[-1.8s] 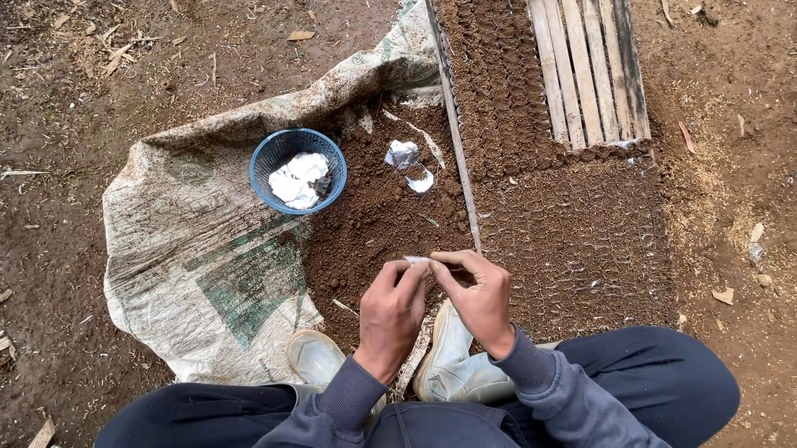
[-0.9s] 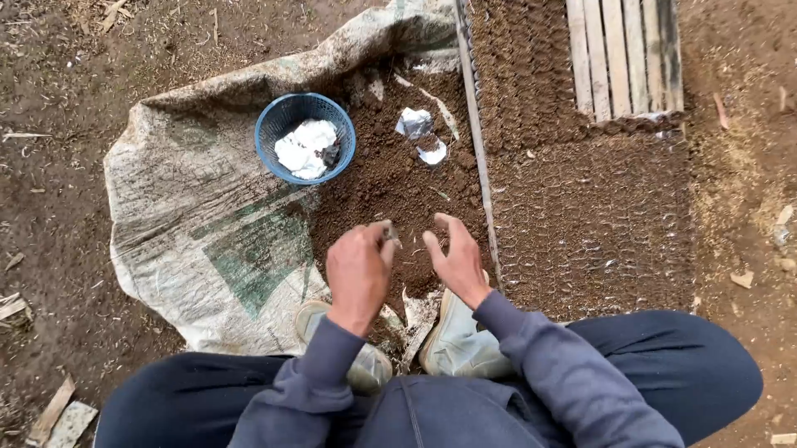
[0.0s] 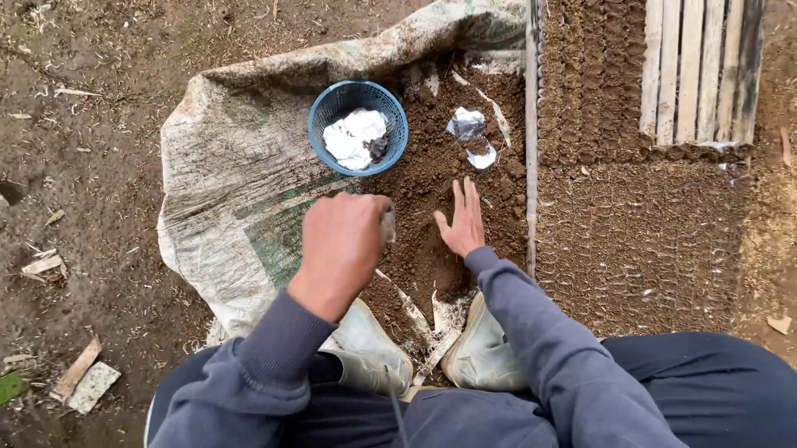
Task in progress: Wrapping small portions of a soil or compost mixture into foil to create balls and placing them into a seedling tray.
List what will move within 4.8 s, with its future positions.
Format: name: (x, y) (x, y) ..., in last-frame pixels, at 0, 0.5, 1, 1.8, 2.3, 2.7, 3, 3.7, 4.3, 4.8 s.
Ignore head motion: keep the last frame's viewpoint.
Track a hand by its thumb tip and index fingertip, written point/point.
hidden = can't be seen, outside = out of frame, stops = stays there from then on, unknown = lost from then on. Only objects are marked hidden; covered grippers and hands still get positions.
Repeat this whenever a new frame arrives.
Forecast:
small foil soil wrapper: (387, 225) (426, 239) (435, 242) (441, 249) (448, 248) (444, 250) (442, 245) (442, 254) (427, 221) (427, 235)
left hand: (382, 230)/(384, 224) (428, 230)/(422, 234) (431, 230)/(429, 239) (438, 235)/(432, 252) (445, 239)/(437, 254) (439, 244)/(433, 267) (437, 233)/(434, 258) (444, 244)/(436, 271) (412, 214)/(416, 238) (415, 221)/(415, 247)
right hand: (437, 216)/(451, 183) (424, 242)/(421, 225) (465, 237)/(451, 228) (477, 263)/(459, 241) (443, 254)/(448, 243) (446, 255)/(448, 247) (475, 268)/(456, 242) (438, 255)/(440, 255) (423, 236)/(443, 205) (410, 250)/(413, 222)

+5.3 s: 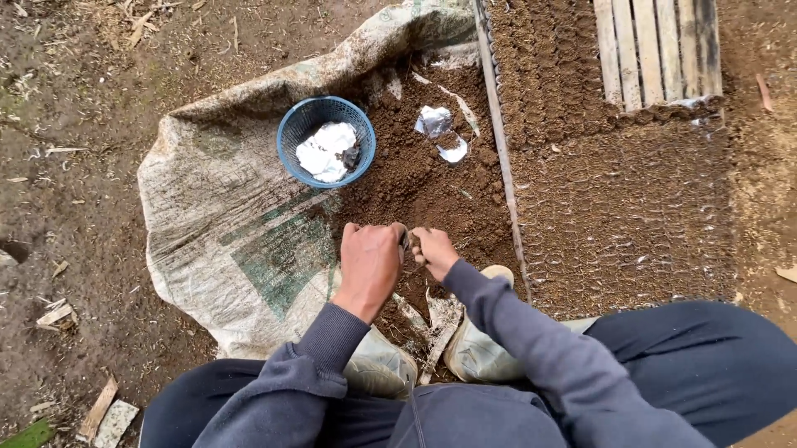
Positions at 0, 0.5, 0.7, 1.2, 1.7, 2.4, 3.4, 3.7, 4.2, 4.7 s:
small foil soil wrapper: (405, 243) (409, 241) (411, 245) (421, 250) (421, 250) (427, 251) (426, 252) (429, 254) (441, 262) (434, 254)
left hand: (390, 247)/(397, 249) (401, 231)/(408, 252) (403, 232)/(408, 254) (415, 236)/(417, 263) (417, 243)/(418, 259) (419, 255)/(425, 253) (399, 227)/(439, 242) (404, 230)/(440, 251) (429, 235)/(445, 264) (415, 224)/(443, 254)
right hand: (418, 227)/(414, 236) (448, 230)/(425, 228) (448, 234)/(432, 228) (418, 253)/(425, 242) (427, 248)/(428, 241) (422, 253)/(429, 241) (459, 256)/(441, 234) (467, 259)/(437, 234) (445, 249)/(437, 245) (443, 267)/(442, 264)

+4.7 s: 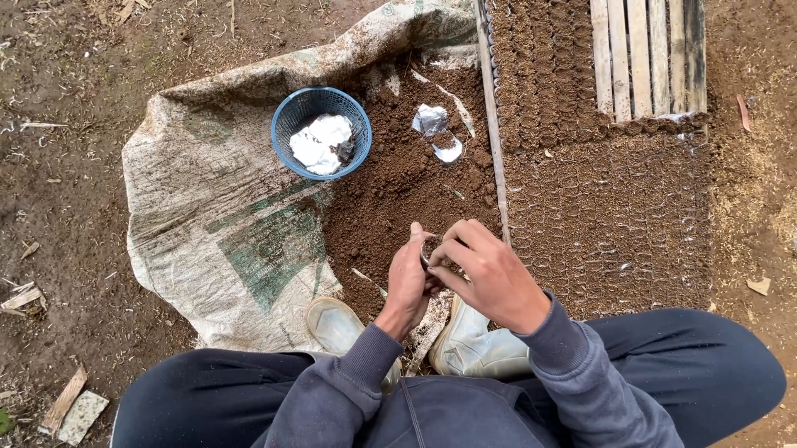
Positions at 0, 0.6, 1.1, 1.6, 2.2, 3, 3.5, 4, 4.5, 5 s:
small foil soil wrapper: (430, 251) (423, 253) (330, 219) (321, 225) (327, 223) (330, 223) (361, 228) (409, 244) (424, 249) (419, 246)
left hand: (412, 221)/(437, 251) (405, 219)/(437, 243) (296, 200)/(337, 212) (291, 205)/(327, 220) (300, 202)/(330, 232) (303, 201)/(334, 226) (334, 208)/(369, 218) (388, 218)/(419, 237) (404, 223)/(432, 244) (399, 223)/(431, 234)
right hand: (438, 264)/(438, 261) (443, 260)/(433, 258) (396, 265)/(421, 226) (416, 197)/(408, 179) (428, 226)/(414, 200) (431, 218)/(435, 228) (399, 239)/(399, 224) (442, 242)/(437, 239) (435, 249)/(425, 239) (435, 252)/(427, 237)

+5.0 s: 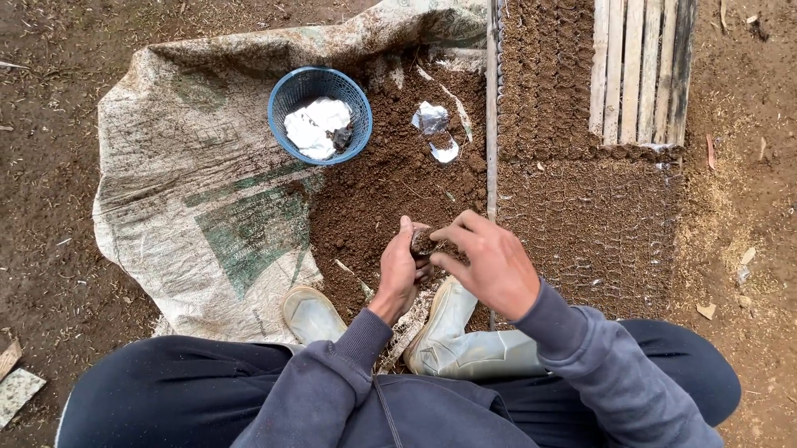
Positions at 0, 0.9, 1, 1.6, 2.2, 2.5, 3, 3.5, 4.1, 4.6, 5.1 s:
small foil soil wrapper: (423, 243) (449, 236) (448, 236) (450, 235) (458, 239) (451, 235) (448, 234) (442, 232) (411, 204) (414, 202) (423, 215)
left hand: (404, 217)/(432, 233) (458, 249)/(454, 228) (456, 247)/(451, 226) (446, 241)/(451, 224) (452, 246)/(455, 235) (454, 246)/(452, 235) (456, 241)/(453, 234) (450, 241)/(450, 225) (432, 212)/(420, 193) (432, 216)/(415, 193) (438, 227)/(424, 201)
right hand: (444, 249)/(436, 234) (479, 240)/(473, 236) (477, 241)/(472, 237) (468, 237)/(469, 225) (478, 231)/(467, 226) (483, 234)/(466, 229) (460, 243)/(463, 243) (457, 243)/(458, 232) (432, 225)/(433, 209) (413, 246)/(410, 223) (396, 269)/(403, 258)

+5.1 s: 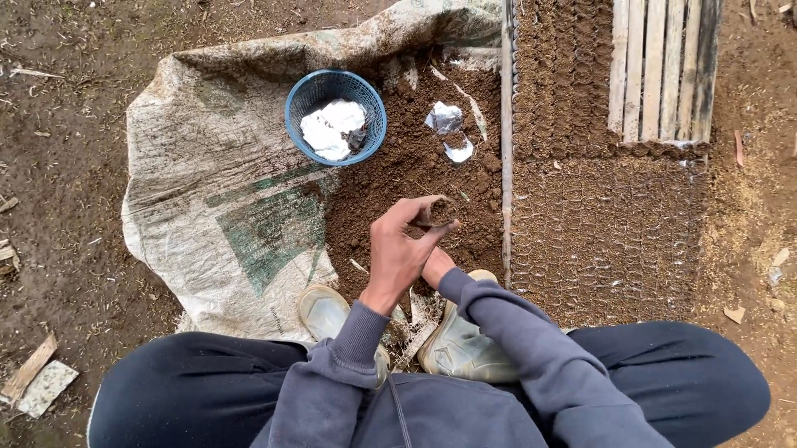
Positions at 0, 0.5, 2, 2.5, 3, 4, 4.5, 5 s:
small foil soil wrapper: (437, 213) (450, 230) (465, 238) (451, 230) (458, 232) stops
left hand: (452, 225)/(438, 199) (456, 236)/(453, 212) (466, 247)/(467, 231) (466, 240)/(461, 228) (461, 235)/(463, 218) stops
right hand: (410, 267)/(417, 256) (473, 258)/(467, 251) (466, 216)/(466, 203) (466, 235)/(466, 229) (469, 226)/(466, 218) (456, 233)/(454, 223) (456, 234)/(453, 217) (468, 215)/(460, 212)

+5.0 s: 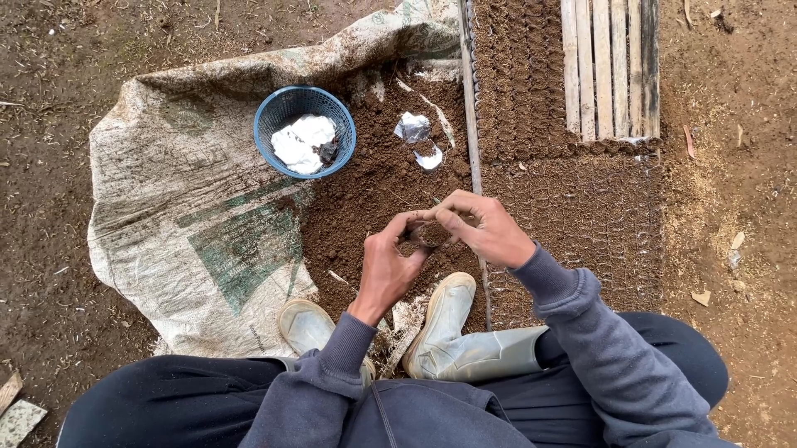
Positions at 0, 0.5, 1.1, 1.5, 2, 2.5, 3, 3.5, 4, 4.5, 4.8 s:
small foil soil wrapper: (428, 233) (425, 235) (538, 151) (574, 132) (562, 137) (555, 143) (553, 146) (551, 141) (546, 145) (554, 139) (554, 144)
left hand: (431, 244)/(428, 220) (427, 243)/(415, 217) (444, 252)/(416, 212) (427, 267)/(409, 232) (419, 267)/(403, 238) (417, 270)/(404, 243) (418, 269)/(403, 243) (420, 267)/(406, 242) (415, 268)/(401, 244) stops
right hand: (436, 218)/(429, 217) (443, 229)/(429, 222) (546, 153)/(528, 148) (579, 132)/(572, 125) (564, 135)/(554, 129) (561, 144)/(547, 132) (556, 146)/(543, 136) (553, 139)/(542, 129) (549, 143)/(541, 138) (558, 135)/(546, 132) (550, 144)/(545, 138)

